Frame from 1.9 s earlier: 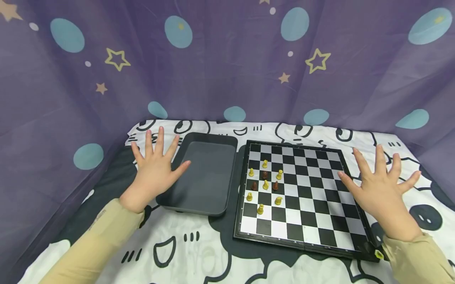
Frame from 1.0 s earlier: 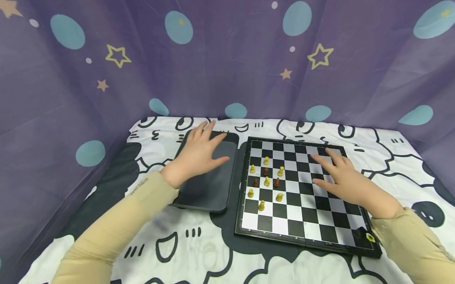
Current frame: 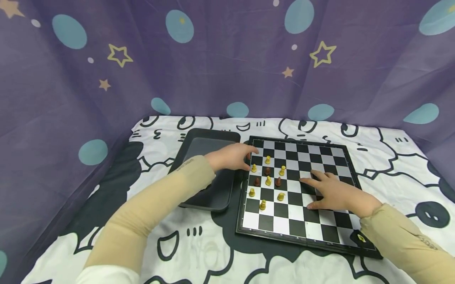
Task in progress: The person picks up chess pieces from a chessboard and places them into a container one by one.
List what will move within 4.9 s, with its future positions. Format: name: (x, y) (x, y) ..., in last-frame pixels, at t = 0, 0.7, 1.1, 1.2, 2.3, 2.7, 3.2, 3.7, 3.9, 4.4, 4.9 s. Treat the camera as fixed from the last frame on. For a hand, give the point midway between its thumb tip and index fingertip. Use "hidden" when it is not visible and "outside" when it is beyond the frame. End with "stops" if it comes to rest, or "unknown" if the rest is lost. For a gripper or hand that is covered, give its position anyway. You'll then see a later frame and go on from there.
yellow chess pawn: (254, 168) (254, 168) (255, 168) (255, 167) (248, 156) (236, 148) (228, 150) (222, 151) (222, 152) stops
left hand: (250, 161) (252, 168) (252, 169) (251, 170) (244, 157) (232, 149) (223, 150) (216, 150) (217, 151) stops

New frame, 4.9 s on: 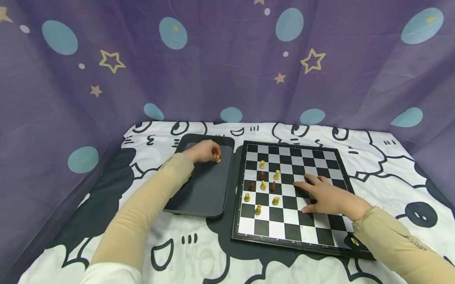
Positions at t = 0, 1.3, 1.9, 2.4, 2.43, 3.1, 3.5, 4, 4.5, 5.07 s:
left hand: (213, 158) (219, 153) (230, 160) (242, 170) (242, 171) (250, 184) (250, 186) stops

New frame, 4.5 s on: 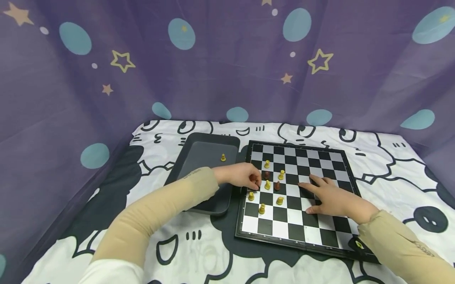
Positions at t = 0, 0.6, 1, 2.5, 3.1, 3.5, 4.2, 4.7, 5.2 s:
dark red chess pawn: (257, 185) (257, 185) (257, 178) (226, 165) (220, 166) stops
left hand: (253, 189) (253, 188) (254, 182) (223, 168) (218, 167) (220, 169) (220, 170) (218, 165) (222, 162)

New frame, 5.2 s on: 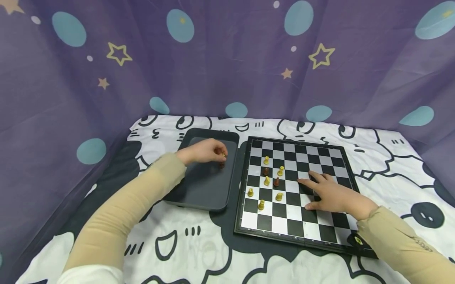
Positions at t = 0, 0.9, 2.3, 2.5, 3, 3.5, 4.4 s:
left hand: (221, 158) (240, 167) (251, 189) (250, 189) stops

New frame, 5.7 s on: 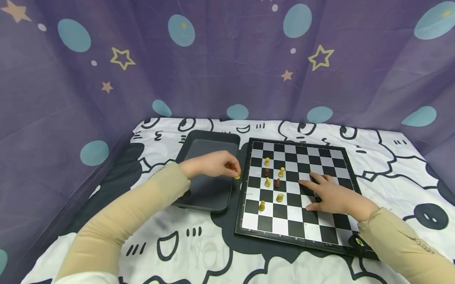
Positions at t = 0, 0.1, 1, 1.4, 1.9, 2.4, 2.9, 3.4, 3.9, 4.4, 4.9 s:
yellow chess pawn: (237, 176) (233, 174) (221, 174) (222, 176) stops
left hand: (233, 177) (229, 175) (217, 174) (219, 177) (219, 178) (219, 174) (225, 165) (238, 164) (252, 158) (259, 157) (262, 159)

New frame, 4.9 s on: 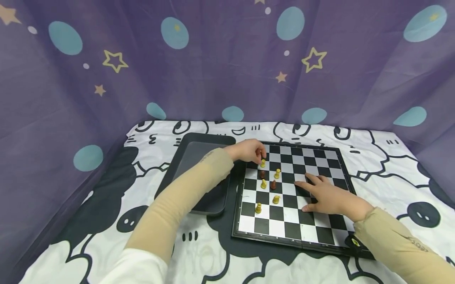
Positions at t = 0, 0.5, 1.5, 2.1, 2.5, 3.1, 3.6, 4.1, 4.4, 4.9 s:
yellow chess pawn: (263, 163) (263, 162) hidden (263, 162) (261, 160) (251, 157) (239, 156) (227, 156) (220, 155) (213, 158)

